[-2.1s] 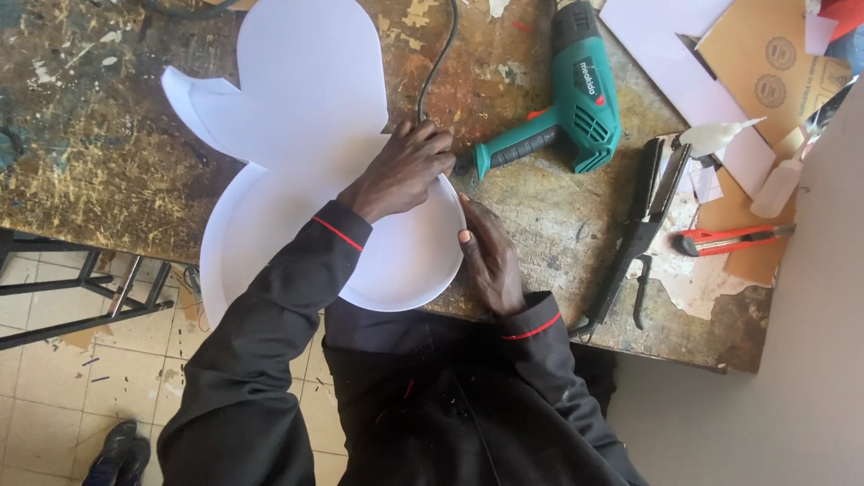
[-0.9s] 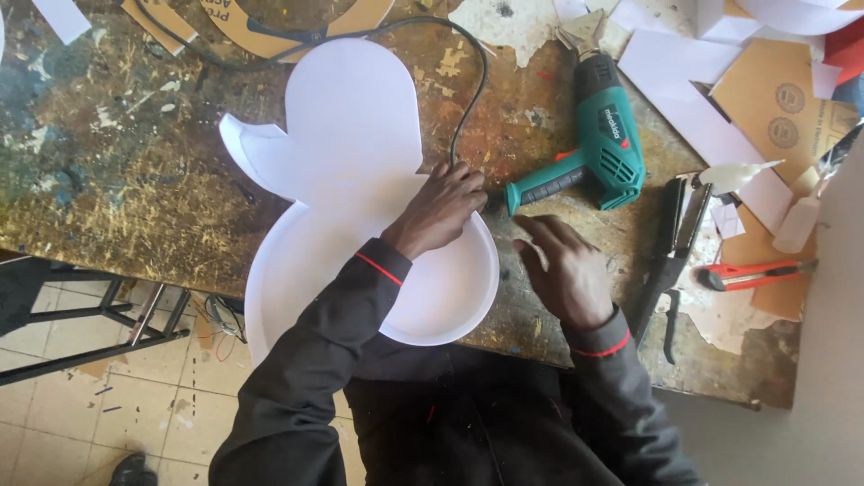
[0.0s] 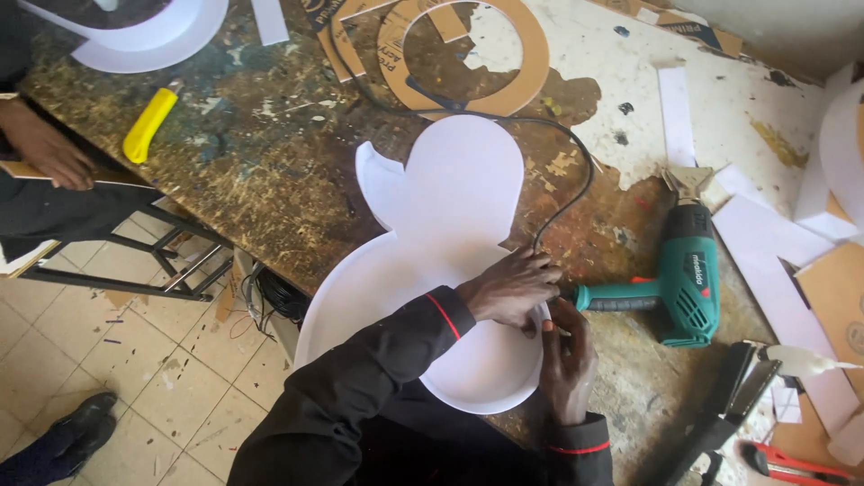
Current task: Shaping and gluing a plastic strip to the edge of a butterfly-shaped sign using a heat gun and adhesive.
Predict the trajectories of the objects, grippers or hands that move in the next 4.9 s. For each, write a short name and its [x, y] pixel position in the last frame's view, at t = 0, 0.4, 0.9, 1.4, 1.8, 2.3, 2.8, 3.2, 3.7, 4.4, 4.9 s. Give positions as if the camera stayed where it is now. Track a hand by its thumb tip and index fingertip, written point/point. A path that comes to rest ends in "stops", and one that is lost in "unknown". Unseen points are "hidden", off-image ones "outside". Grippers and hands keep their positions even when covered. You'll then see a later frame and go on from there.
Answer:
white butterfly-shaped plastic sign: [435, 263] [435, 267] [429, 268] [423, 271] [422, 268] [422, 269] [420, 274] [424, 274] [427, 264] [416, 255] [430, 253]
left hand: [531, 337]/[543, 299] [530, 337]/[547, 297] [527, 339]/[539, 294] [504, 312]/[515, 267] [449, 298]/[458, 258] [427, 308]/[433, 268] [471, 280]/[478, 238] [493, 303]/[504, 263] [523, 340]/[534, 306] [522, 291]/[521, 299] [534, 328]/[538, 284]
right hand: [549, 325]/[560, 302] [545, 324]/[552, 300] [576, 255]/[516, 217] [505, 212]/[438, 193] [463, 217]/[428, 203] [445, 230]/[418, 217] [456, 222]/[445, 186] [439, 234]/[421, 210] [435, 246]/[408, 229] [476, 232]/[449, 216] [543, 235]/[542, 227]

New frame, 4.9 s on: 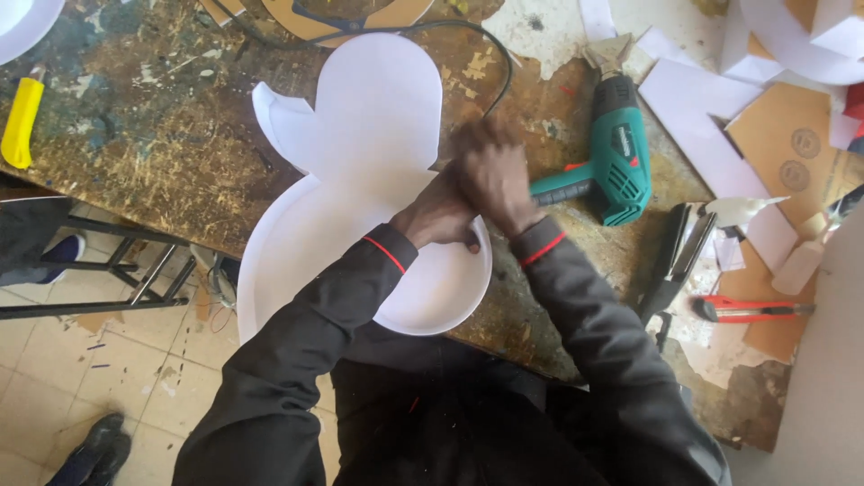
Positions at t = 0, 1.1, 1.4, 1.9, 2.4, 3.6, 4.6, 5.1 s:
small brown spray bottle: hidden hidden hidden hidden [356, 69] [526, 119] [511, 278] [498, 268]
left hand: [482, 251]/[480, 208] [472, 238]/[480, 222] [472, 224]/[476, 225] [461, 240]/[476, 225] [463, 241]/[480, 221] [471, 231]/[489, 223] stops
right hand: [459, 150]/[458, 143] [486, 247]/[487, 230] [485, 248]/[490, 231] [488, 260]/[492, 235] [481, 253]/[490, 231] [508, 136]/[524, 108] [484, 296]/[502, 267] [463, 276]/[497, 259]

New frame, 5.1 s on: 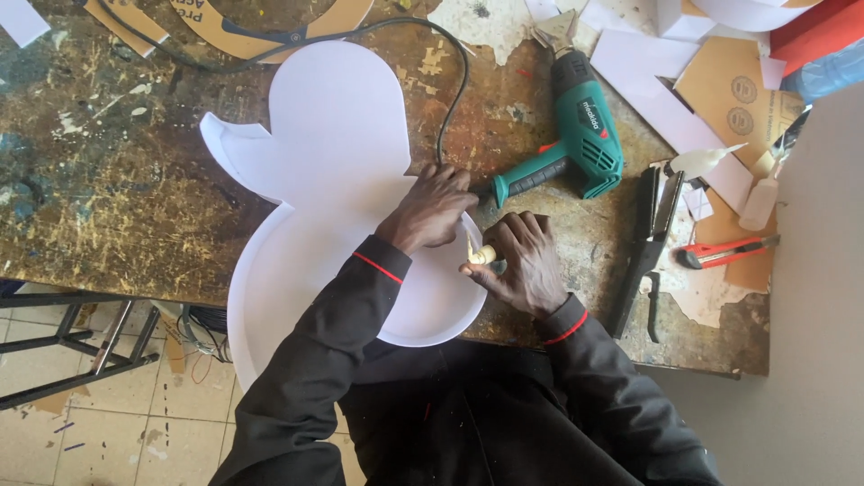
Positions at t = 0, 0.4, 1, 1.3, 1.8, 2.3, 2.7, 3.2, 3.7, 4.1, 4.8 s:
white butterfly-shaped plastic sign: [343, 212] [343, 211] [344, 212] [344, 211] [346, 211] [347, 212] [345, 210] [344, 210] [340, 193] [342, 193] [359, 181]
small brown spray bottle: [493, 255] [494, 254] [502, 264] [506, 274] [512, 243] [514, 239] [522, 253] [578, 233] stops
left hand: [452, 217]/[465, 213] [448, 218]/[466, 212] [448, 218]/[462, 214] [448, 217]/[462, 216] [445, 217]/[463, 214] [450, 213]/[467, 213] [447, 218]/[467, 215] [449, 222]/[468, 215] [427, 240]/[437, 238] [434, 241]/[439, 219] [444, 212]/[448, 204]
right hand: [461, 271]/[490, 247] [464, 266]/[489, 246] [470, 279]/[494, 257] [475, 286]/[497, 269] [484, 244]/[503, 246] [488, 232]/[507, 244] [494, 247]/[515, 254] [467, 345]/[473, 285] [400, 351]/[410, 314] [467, 286]/[464, 260] [459, 263]/[461, 217]

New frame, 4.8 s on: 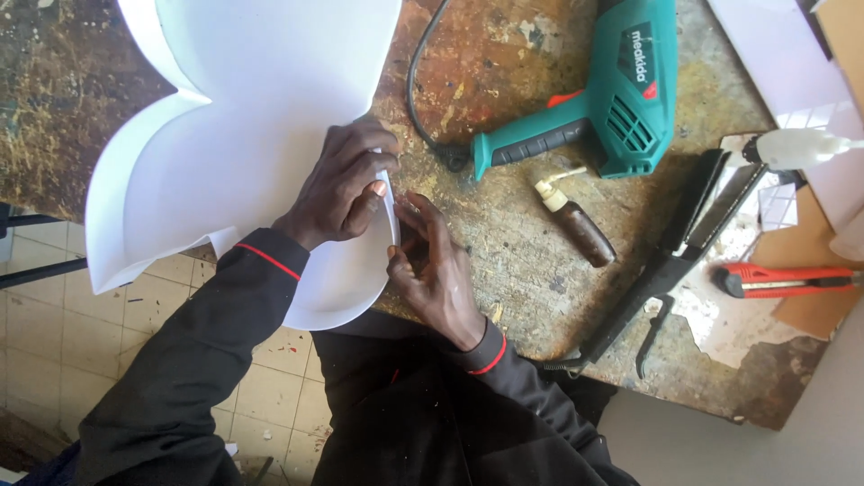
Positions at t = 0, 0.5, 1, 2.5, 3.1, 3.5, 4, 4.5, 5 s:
teal heat gun: [629, 73] [629, 73] [629, 73] [629, 73] [629, 73] [629, 73] [636, 62] [671, 89] [671, 392]
left hand: [384, 186]/[401, 170] [376, 150]/[390, 126] [379, 147]/[369, 123] [393, 194]/[406, 187] [400, 188]/[391, 194] [397, 187]/[390, 193] [391, 179]/[389, 187] [376, 181]/[396, 166] [381, 174]/[394, 164]
right hand: [396, 253]/[412, 192] [397, 251]/[407, 194] [396, 248]/[405, 194] [390, 239]/[410, 188] [403, 243]/[416, 196] [444, 267]/[438, 241] [587, 127]/[562, 91] [650, 107]/[672, 49] [718, 406]/[697, 341]

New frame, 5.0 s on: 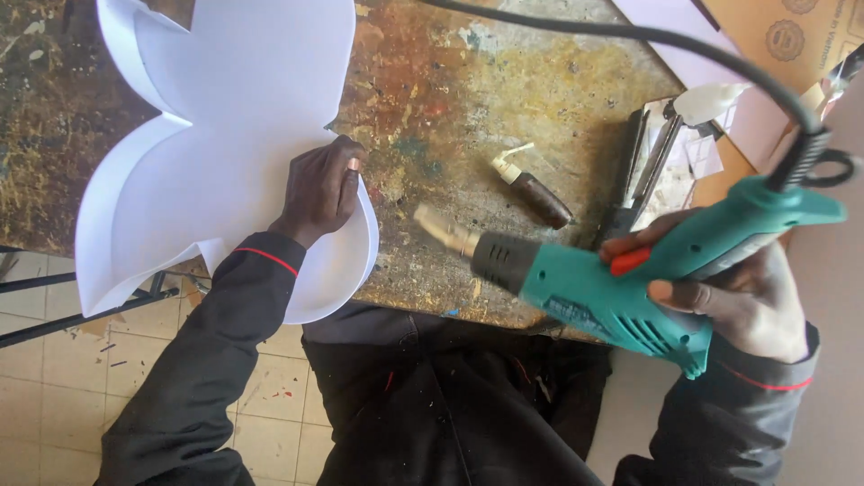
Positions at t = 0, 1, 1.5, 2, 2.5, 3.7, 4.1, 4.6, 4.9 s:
teal heat gun: [621, 297] [565, 277] [579, 263] [585, 228] [595, 262] [572, 273] [573, 251] [572, 256] [563, 270]
right hand: [658, 296]/[634, 249] [593, 295]/[598, 251] [630, 237]/[619, 194] [615, 166]/[607, 140] [619, 194]/[606, 165] [602, 207]/[588, 188] [602, 185]/[610, 180] [599, 183]/[599, 174] [589, 197]/[577, 170]

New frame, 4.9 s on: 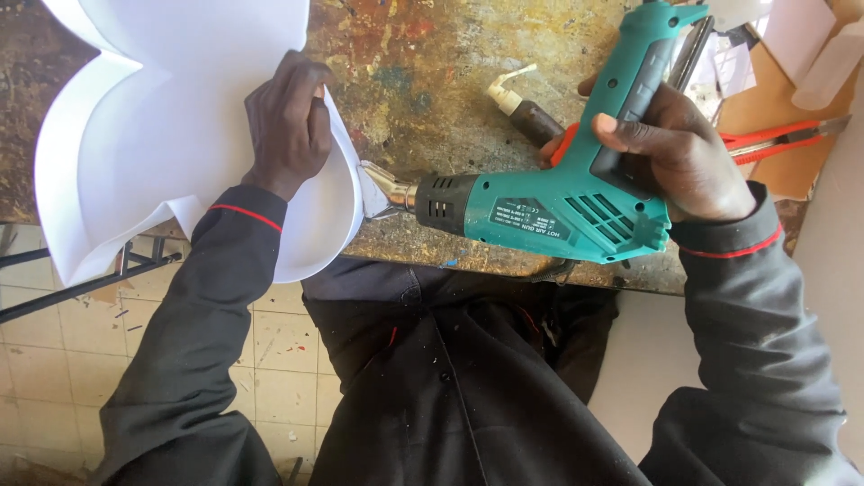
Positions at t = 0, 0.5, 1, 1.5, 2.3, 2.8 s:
white butterfly-shaped plastic sign: [205, 88] [191, 110] [176, 130] [179, 136] [182, 133] [184, 124]
teal heat gun: [567, 211] [568, 210] [577, 191] [604, 158] [594, 179] [583, 174]
left hand: [309, 95]/[327, 86] [304, 79]/[313, 83] [296, 83]/[304, 72] [289, 85]/[301, 65] [288, 87]/[297, 79] [290, 84]/[302, 76]
right hand: [598, 122]/[584, 92] [596, 128]/[581, 105] [615, 102]/[602, 100] [638, 54]/[613, 29] [614, 80]/[588, 43] [610, 67]/[582, 35]

